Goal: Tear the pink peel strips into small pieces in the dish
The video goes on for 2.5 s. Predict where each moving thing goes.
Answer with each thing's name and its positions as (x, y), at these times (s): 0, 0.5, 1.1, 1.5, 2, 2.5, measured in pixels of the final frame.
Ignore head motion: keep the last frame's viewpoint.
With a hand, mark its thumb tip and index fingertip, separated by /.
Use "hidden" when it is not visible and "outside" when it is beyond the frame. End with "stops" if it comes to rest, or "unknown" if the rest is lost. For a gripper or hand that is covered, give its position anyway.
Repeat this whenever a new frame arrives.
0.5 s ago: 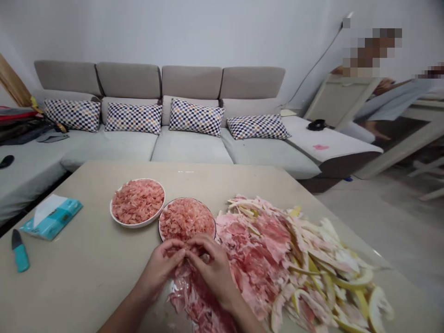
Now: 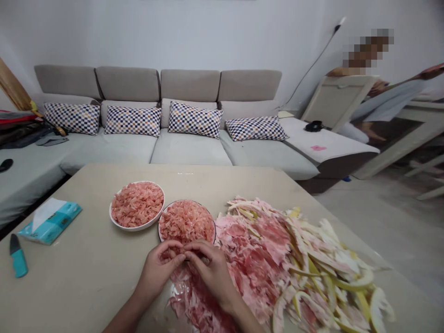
small pink pomelo piece: (183, 251) (191, 243) (187, 253) (188, 250) (179, 257) (181, 253)
left hand: (185, 255)/(183, 248) (176, 246)/(176, 243) (172, 242)/(171, 238) (161, 240)/(167, 228) (178, 253)/(184, 235) (181, 254)/(181, 248)
right hand: (187, 252)/(183, 251) (194, 243)/(192, 243) (191, 253)/(185, 254) (193, 252)/(185, 249) (182, 261)/(176, 253) (185, 255)/(181, 252)

